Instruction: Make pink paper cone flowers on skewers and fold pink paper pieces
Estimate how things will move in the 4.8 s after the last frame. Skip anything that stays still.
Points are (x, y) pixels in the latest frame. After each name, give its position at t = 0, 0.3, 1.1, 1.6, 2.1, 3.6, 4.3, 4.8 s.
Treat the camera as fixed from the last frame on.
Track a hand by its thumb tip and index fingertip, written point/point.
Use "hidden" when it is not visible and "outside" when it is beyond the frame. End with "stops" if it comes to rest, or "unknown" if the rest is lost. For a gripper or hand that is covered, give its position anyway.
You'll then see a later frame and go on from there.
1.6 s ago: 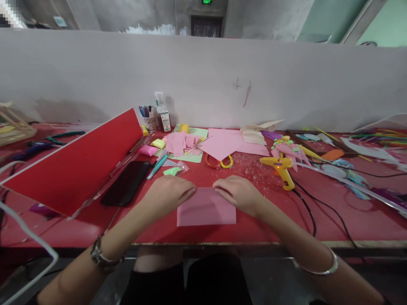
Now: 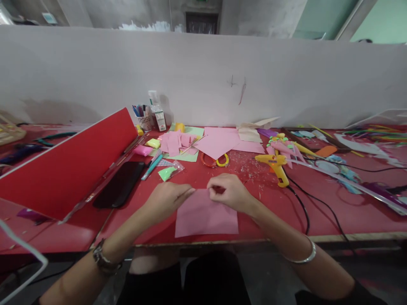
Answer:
pink paper sheet: (207, 213) (190, 210) (202, 186) (204, 199) (202, 201) (208, 201) (213, 198) (211, 202)
left hand: (192, 189)/(178, 203) (174, 187)/(157, 195) (193, 186)/(191, 190) (207, 189)/(201, 197) (205, 188)/(198, 197) (170, 189)/(157, 200) (192, 184)/(193, 183) (193, 185)/(192, 183)
right hand: (214, 190)/(212, 196) (237, 180)/(236, 185) (215, 177)/(215, 183) (190, 203)/(206, 192) (194, 192)/(204, 194) (220, 181)/(227, 190) (224, 183)/(232, 191) (223, 192)/(235, 201)

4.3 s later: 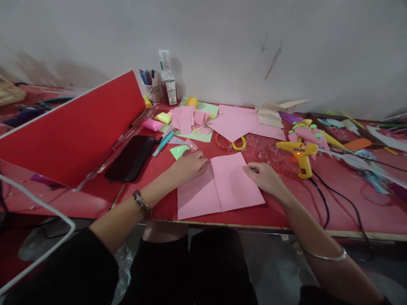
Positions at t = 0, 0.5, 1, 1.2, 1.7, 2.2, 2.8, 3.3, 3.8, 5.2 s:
pink paper sheet: (228, 183) (225, 187) (228, 187) (231, 187) (234, 187) (242, 192) (250, 195) (249, 187) (251, 191) (235, 189)
pink paper half sheet: hidden hidden hidden hidden (198, 189) (198, 189) (187, 179) stops
left hand: (206, 166)/(206, 165) (206, 167)/(205, 165) (203, 168)/(204, 168) (205, 170)/(204, 168) (209, 187)/(213, 173) (208, 187)/(214, 174) (200, 186)/(207, 173) (215, 189)/(221, 169) (236, 204)/(241, 179) (233, 202)/(231, 170)
right hand: (242, 168)/(249, 177) (240, 177)/(252, 188) (242, 180)/(251, 191) (244, 181)/(253, 192) (245, 185)/(255, 196) (255, 189)/(267, 201) (263, 191)/(277, 204) (264, 184)/(269, 194) (271, 186)/(267, 167) (237, 181)/(243, 187)

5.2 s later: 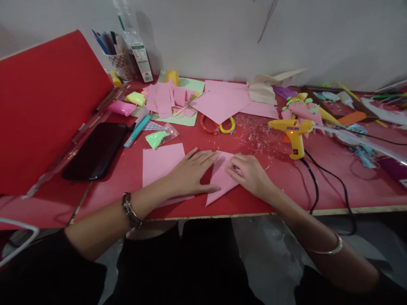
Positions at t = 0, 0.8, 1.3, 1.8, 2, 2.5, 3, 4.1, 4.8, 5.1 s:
pink paper sheet: (223, 176) (221, 177) (222, 177) (221, 176) (222, 177) (222, 176) (223, 177) (229, 171) (230, 173) (230, 175)
right hand: (225, 168)/(231, 174) (225, 166)/(231, 174) (224, 167)/(231, 174) (224, 167)/(230, 174) (224, 166)/(229, 173) (225, 165)/(230, 173) (226, 166)/(230, 173) (222, 215)/(211, 202) (261, 186)/(254, 174) (257, 184)/(256, 161)

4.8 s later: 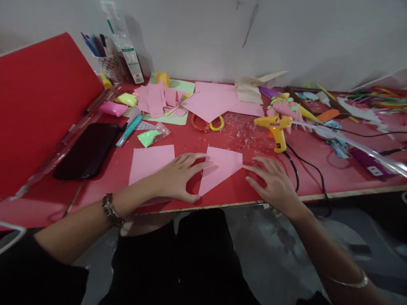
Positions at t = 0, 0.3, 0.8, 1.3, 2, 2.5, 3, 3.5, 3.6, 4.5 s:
pink paper sheet: (219, 167) (218, 168) (219, 172) (220, 192) (213, 181) (212, 172) (211, 172) (214, 171) (214, 172) (210, 173)
pink paper half sheet: (153, 170) (153, 170) (153, 170) (153, 170) (153, 170) (153, 170) (153, 170) (160, 164) stops
left hand: (198, 199)/(213, 164) (191, 181)/(207, 149) (208, 210)/(218, 180) (223, 222)/(233, 186) (197, 195)/(208, 188) (202, 185)/(194, 186) (198, 182)/(195, 169) (194, 186)/(208, 186) (191, 184)/(205, 187) (175, 192)/(192, 189)
right hand: (247, 177)/(242, 167) (244, 176)/(243, 154) (217, 209)/(220, 185) (232, 198)/(222, 198) (231, 192)/(217, 185) (218, 182)/(218, 184) (217, 178)/(223, 185) (217, 178)/(223, 184) (217, 178)/(224, 185) (213, 194)/(200, 189)

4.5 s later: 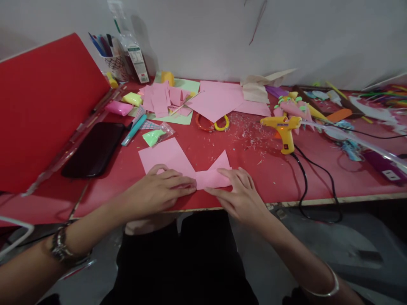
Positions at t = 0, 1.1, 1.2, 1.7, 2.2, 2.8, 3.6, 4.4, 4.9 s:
pink paper sheet: (215, 174) (217, 173) (218, 172) (218, 171) (216, 167) (196, 118) (201, 153) (208, 146) (208, 150)
left hand: (180, 192)/(197, 190) (202, 191)/(204, 171) (203, 186)/(205, 169) (202, 184)/(205, 169) (207, 183)/(200, 168) (185, 122)/(187, 126) (188, 138)/(189, 144) (173, 134)/(170, 141) (190, 138)/(175, 150)
right hand: (218, 196)/(205, 190) (226, 185)/(221, 168) (235, 181)/(230, 168) (243, 169)/(238, 160) (234, 178)/(230, 175) (225, 125)/(223, 109) (199, 144)/(207, 153) (214, 128)/(222, 139) (211, 137)/(206, 141)

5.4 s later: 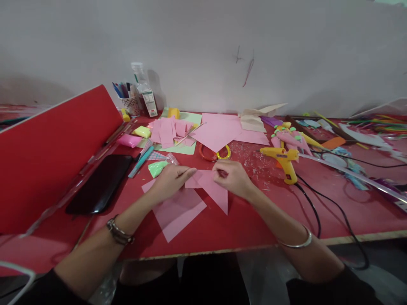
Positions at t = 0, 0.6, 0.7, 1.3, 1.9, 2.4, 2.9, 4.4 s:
pink paper sheet: (212, 186) (208, 187) (206, 190) (200, 181) (200, 190) (213, 159) (190, 165) (201, 199)
left hand: (196, 170)/(182, 186) (190, 167)/(174, 180) (194, 169)/(179, 181) (196, 171)/(190, 181) (192, 178)/(189, 185) (168, 159)/(168, 165) (185, 162)/(186, 177) (198, 170)/(186, 183)
right hand: (217, 173)/(217, 178) (213, 169)/(211, 170) (205, 178)/(208, 183) (208, 175)/(206, 173) (205, 173)/(211, 186) (227, 150)/(228, 163) (202, 186)/(197, 172) (205, 173)/(216, 185)

